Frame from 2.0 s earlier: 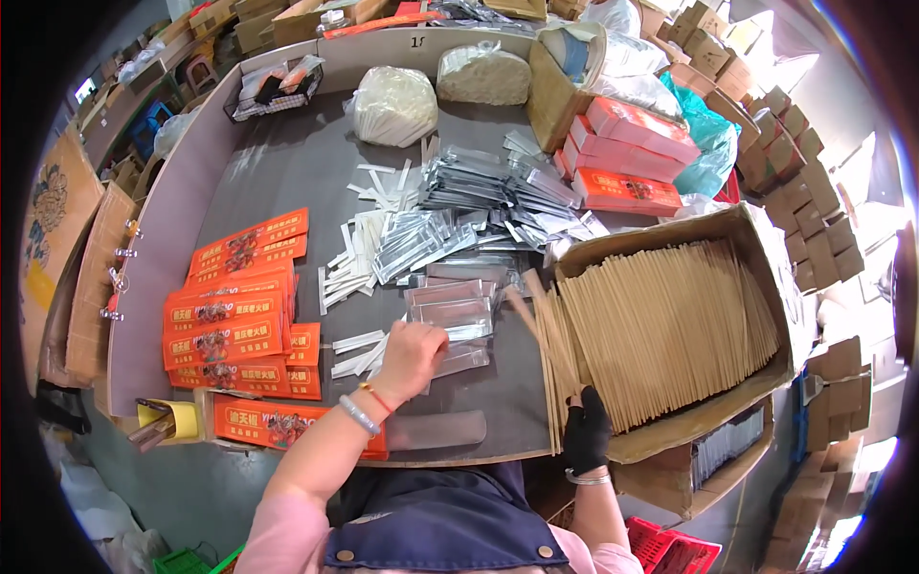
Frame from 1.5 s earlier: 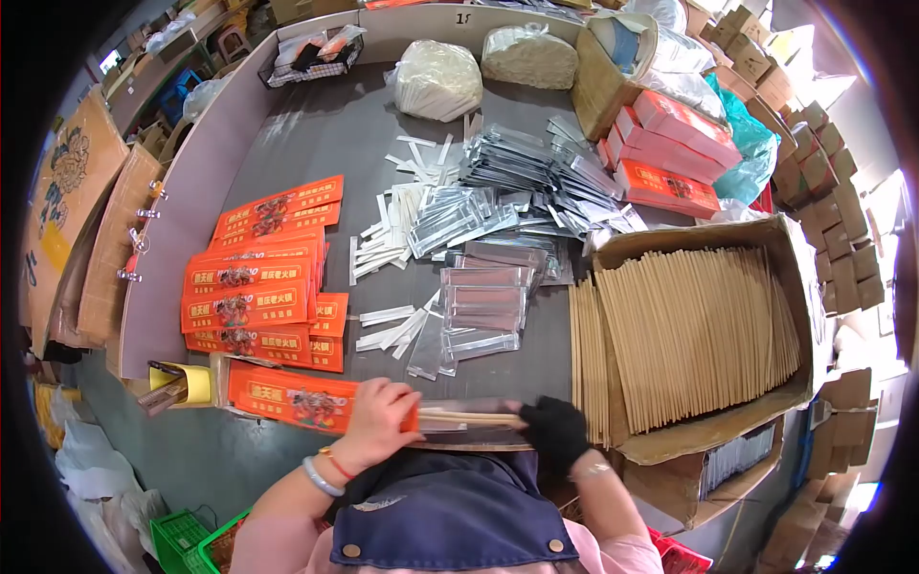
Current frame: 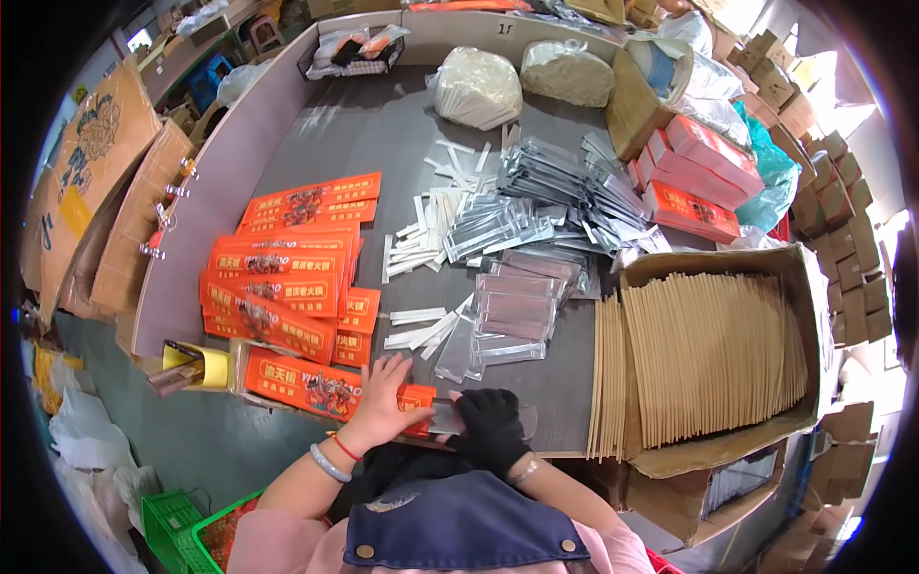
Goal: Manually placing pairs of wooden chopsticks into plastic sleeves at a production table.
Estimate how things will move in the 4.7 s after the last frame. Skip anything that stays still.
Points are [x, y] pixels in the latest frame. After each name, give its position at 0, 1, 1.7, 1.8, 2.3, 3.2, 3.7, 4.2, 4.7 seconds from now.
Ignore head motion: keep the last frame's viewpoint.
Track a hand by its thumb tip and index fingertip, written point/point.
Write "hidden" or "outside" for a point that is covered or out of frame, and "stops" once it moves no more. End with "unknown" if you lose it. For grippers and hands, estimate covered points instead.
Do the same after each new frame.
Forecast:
translucent plastic insertion guide: [454, 418] [498, 421] [498, 421] [498, 421] [498, 421] [498, 421] [498, 421] [507, 383] [484, 416]
orange printed chopstick sleeve: [336, 392] [336, 392] [336, 392] [336, 392] [336, 392] [336, 392] [361, 399] [323, 332] [270, 294]
pair of wooden chopsticks: hidden [612, 357] [613, 365] [605, 365] [560, 328] [494, 382] [496, 409] hidden hidden
small silvery packet: hidden [511, 313] [506, 382] [490, 412] [483, 386] [483, 419] hidden hidden hidden
white wrapped toothpick: hidden hidden hidden hidden [416, 313] [472, 418] hidden hidden hidden
left hand: [431, 405]/[410, 362] [494, 322]/[506, 297] [482, 385]/[485, 375] [470, 415]/[475, 400] [411, 338]/[405, 331] [451, 426]/[455, 391] [452, 433]/[461, 390] [410, 370]/[413, 363] [434, 417]/[404, 367]
right hand: [450, 434]/[464, 395] [612, 408]/[620, 402] [598, 397]/[595, 392] [596, 397]/[594, 392] [570, 391]/[567, 385] [552, 421]/[548, 406] [514, 419]/[521, 403] [519, 423]/[542, 388] [497, 446]/[512, 408]

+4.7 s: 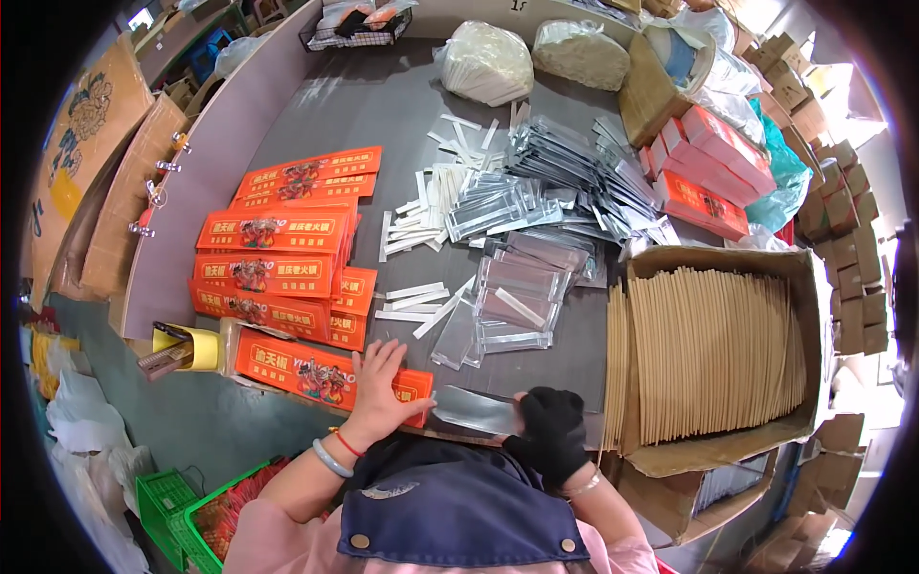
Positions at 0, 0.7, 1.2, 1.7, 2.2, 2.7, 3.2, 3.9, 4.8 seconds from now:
translucent plastic insertion guide: [485, 410] [513, 411] [513, 411] [513, 411] [513, 411] [523, 372] [490, 408] stops
orange printed chopstick sleeve: [332, 379] [332, 379] [332, 379] [332, 379] [363, 385] [304, 285] [261, 261] stops
pair of wooden chopsticks: hidden [604, 346] [605, 349] [524, 392] [492, 397] hidden hidden hidden hidden
pair of wooden chopsticks: hidden hidden hidden hidden hidden hidden hidden [623, 339] [661, 358]
small silvery packet: hidden [520, 282] [518, 284] [473, 411] hidden hidden hidden hidden hidden
left hand: [432, 403]/[403, 349] [504, 313]/[511, 303] [503, 314]/[507, 305] [437, 421]/[444, 383] [451, 418]/[468, 376] [393, 334]/[401, 319] [434, 401]/[405, 349] [414, 319]/[413, 312] [496, 348]/[490, 337]
right hand: [496, 436]/[513, 398] [595, 399]/[610, 399] [594, 401]/[605, 400] [577, 423]/[576, 412] [505, 406]/[515, 387] [529, 414]/[555, 377] [516, 436]/[532, 396] [592, 384]/[613, 377] [619, 390]/[622, 384]

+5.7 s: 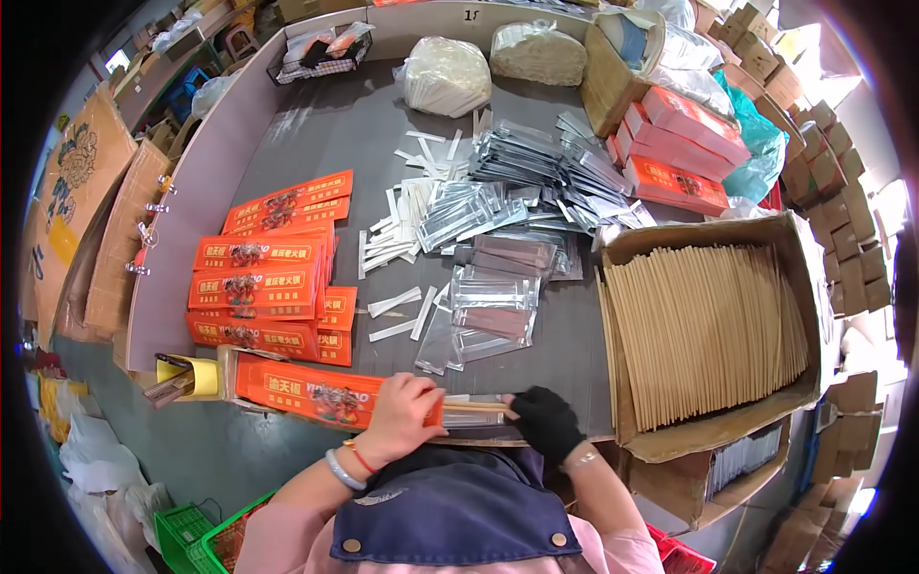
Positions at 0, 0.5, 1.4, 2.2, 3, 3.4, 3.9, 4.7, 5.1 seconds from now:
translucent plastic insertion guide: [477, 415] [471, 404] [439, 408] [475, 409] [475, 409] [475, 409] [475, 409] [463, 402] [482, 391]
orange printed chopstick sleeve: [336, 397] [347, 398] [251, 300] [251, 300] [251, 300] [251, 300] [251, 300] [251, 300] hidden
orange printed chopstick sleeve: hidden hidden [323, 390] [323, 390] [323, 390] [323, 390] [323, 392] [324, 383] [252, 300]
pair of wooden chopsticks: hidden hidden hidden hidden hidden [626, 329] [497, 406] hidden hidden
small silvery packet: hidden hidden hidden [493, 322] [494, 316] [466, 409] [462, 409] hidden hidden
white wrapped toothpick: hidden hidden hidden [424, 301] [451, 371] [466, 406] [458, 403] hidden hidden
left hand: [436, 432]/[438, 388] [440, 423]/[454, 400] [418, 405]/[390, 357] [410, 320]/[402, 315] [471, 327]/[472, 314] [443, 416]/[450, 397] [411, 430]/[413, 388] [422, 408]/[431, 395] [420, 402]/[388, 355]
right hand: [517, 416]/[514, 400] [471, 423]/[481, 382] [446, 435]/[453, 395] [594, 385]/[611, 377] [580, 387]/[598, 375] [620, 385]/[631, 384] [571, 417]/[570, 406] [483, 419]/[490, 383] [504, 422]/[521, 383]

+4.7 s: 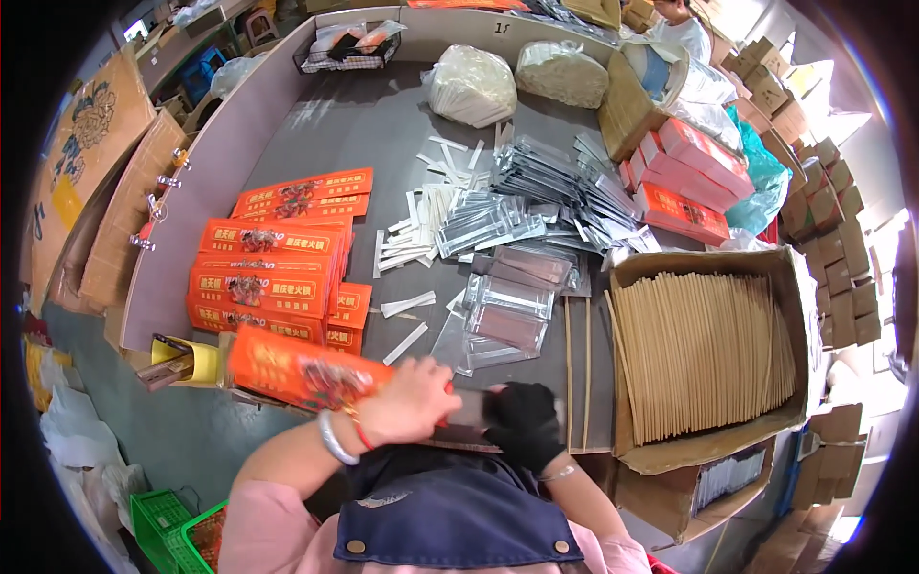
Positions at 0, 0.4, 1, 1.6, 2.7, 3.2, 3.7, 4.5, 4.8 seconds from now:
translucent plastic insertion guide: [471, 408] [490, 398] [440, 408] [489, 412] stops
orange printed chopstick sleeve: [330, 379] [261, 287] stops
orange printed chopstick sleeve: hidden [327, 386] [327, 386] [327, 386] [327, 386] [327, 386] [327, 386] [349, 393] [354, 393]
pair of wooden chopsticks: [577, 370] [577, 370] [577, 370] [577, 370] [581, 357] [602, 354] [586, 347] [481, 409] [498, 407]
white wrapped toothpick: [405, 343] [405, 343] [411, 340] hidden hidden hidden hidden [476, 405] [481, 398]
left hand: [429, 411]/[440, 399] [426, 405]/[398, 355] [417, 359]/[405, 336] [445, 324]/[444, 313] [509, 276]/[508, 272] [480, 320]/[480, 315] [470, 366]/[475, 351] [436, 436]/[444, 386] [440, 432]/[449, 383]
right hand: [489, 426]/[500, 390] [510, 430]/[530, 393] [452, 426]/[464, 385] [567, 422]/[563, 420] [564, 414]/[578, 413] [586, 415]/[587, 415] [590, 407]/[590, 403] [512, 418]/[514, 405] [528, 411]/[535, 398]

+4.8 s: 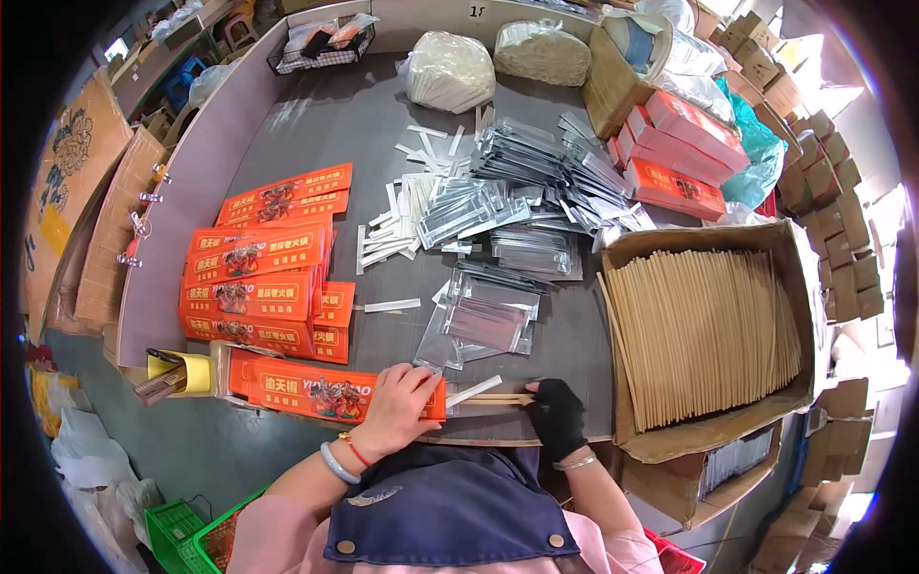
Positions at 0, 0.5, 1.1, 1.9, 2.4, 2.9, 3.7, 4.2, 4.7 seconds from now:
translucent plastic insertion guide: [485, 408] [485, 408] [485, 408] [473, 381] [462, 400] [479, 404] stops
orange printed chopstick sleeve: [345, 393] [345, 394] [346, 396] [303, 349] [248, 273] stops
orange printed chopstick sleeve: hidden hidden hidden [318, 391] [318, 391] [318, 391] [318, 391] [335, 394] [349, 391]
pair of wooden chopsticks: [488, 400] [477, 396] [468, 395] hidden hidden hidden hidden hidden hidden
pair of wooden chopsticks: hidden hidden hidden hidden hidden hidden [634, 338] [463, 405] [479, 399]
small silvery packet: hidden hidden hidden hidden hidden [479, 325] [487, 351] [459, 417] hidden
left hand: [435, 428]/[439, 377] [439, 427]/[451, 382] [440, 426]/[451, 380] [414, 379]/[417, 374] [419, 406]/[385, 357] [389, 316]/[384, 300] [469, 369]/[463, 354] [431, 433]/[435, 385] [441, 420]/[450, 375]
right hand: [524, 401]/[529, 388] [488, 379]/[489, 359] [483, 405]/[490, 398] [509, 410]/[520, 371] [500, 431]/[512, 390] [578, 373]/[598, 357] [631, 387]/[640, 379] [499, 418]/[498, 400] [491, 402]/[502, 388]

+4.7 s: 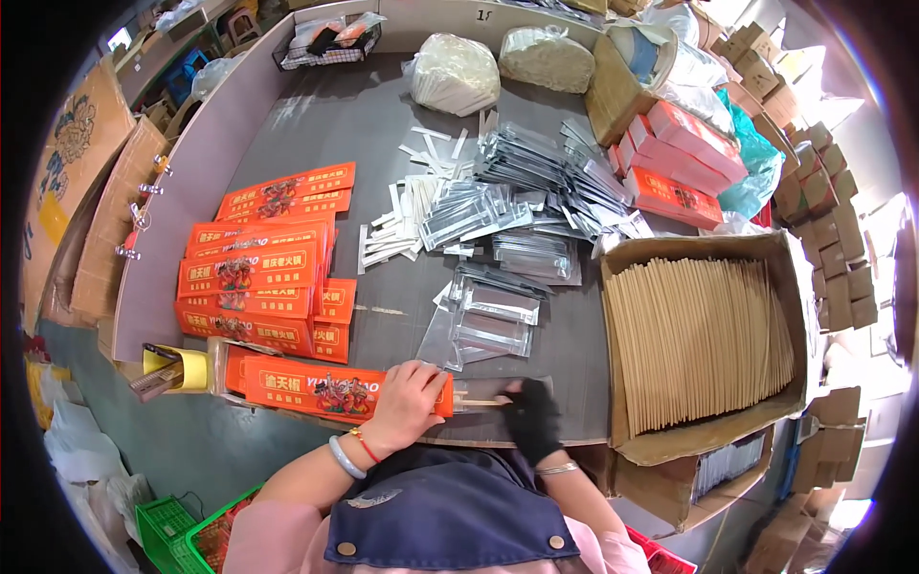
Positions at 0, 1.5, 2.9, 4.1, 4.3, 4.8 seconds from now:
translucent plastic insertion guide: [485, 395] [433, 406] [465, 408] stops
orange printed chopstick sleeve: [347, 392] [248, 277] stops
bunch of white wrapped toothpicks: [395, 228] [395, 228] [395, 228] [423, 212] [410, 247] [412, 300]
left hand: [438, 421]/[448, 377] [415, 400]/[393, 345] [454, 248]/[440, 231] [423, 229]/[401, 198] [414, 239]/[409, 213] [366, 262]/[356, 257]
right hand: [488, 405]/[499, 391] [431, 428]/[440, 383] [509, 389]/[529, 369] [510, 388]/[527, 371] [512, 387]/[529, 371] [567, 388]/[586, 375]

